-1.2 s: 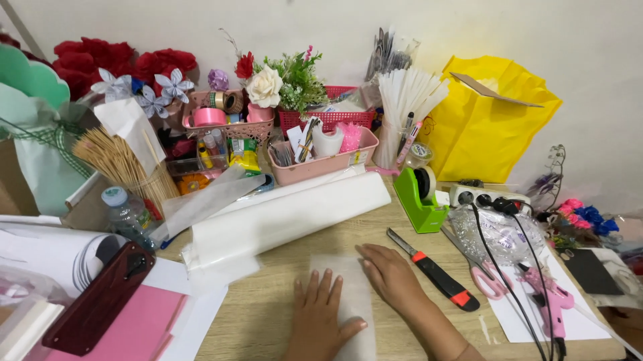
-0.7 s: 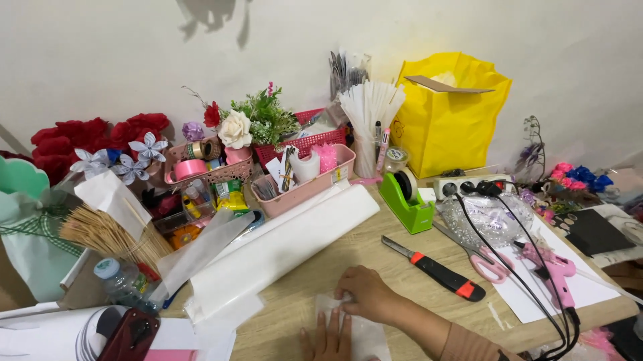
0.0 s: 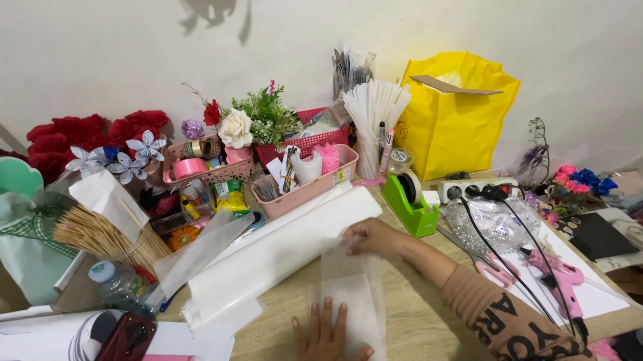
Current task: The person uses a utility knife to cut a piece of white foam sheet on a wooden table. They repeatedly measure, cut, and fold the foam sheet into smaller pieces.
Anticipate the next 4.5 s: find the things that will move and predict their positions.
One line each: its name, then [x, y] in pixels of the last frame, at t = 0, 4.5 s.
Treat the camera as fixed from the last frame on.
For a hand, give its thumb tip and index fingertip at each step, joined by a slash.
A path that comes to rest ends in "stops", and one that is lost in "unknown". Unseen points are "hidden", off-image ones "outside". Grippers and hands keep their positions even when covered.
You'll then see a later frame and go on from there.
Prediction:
translucent white foam sheet piece: [351, 273] [341, 194]
translucent white foam sheet piece: [349, 329] [360, 304]
left hand: [375, 347]/[342, 304] [358, 340]/[351, 336]
right hand: [348, 254]/[341, 244] [378, 338]/[371, 323]

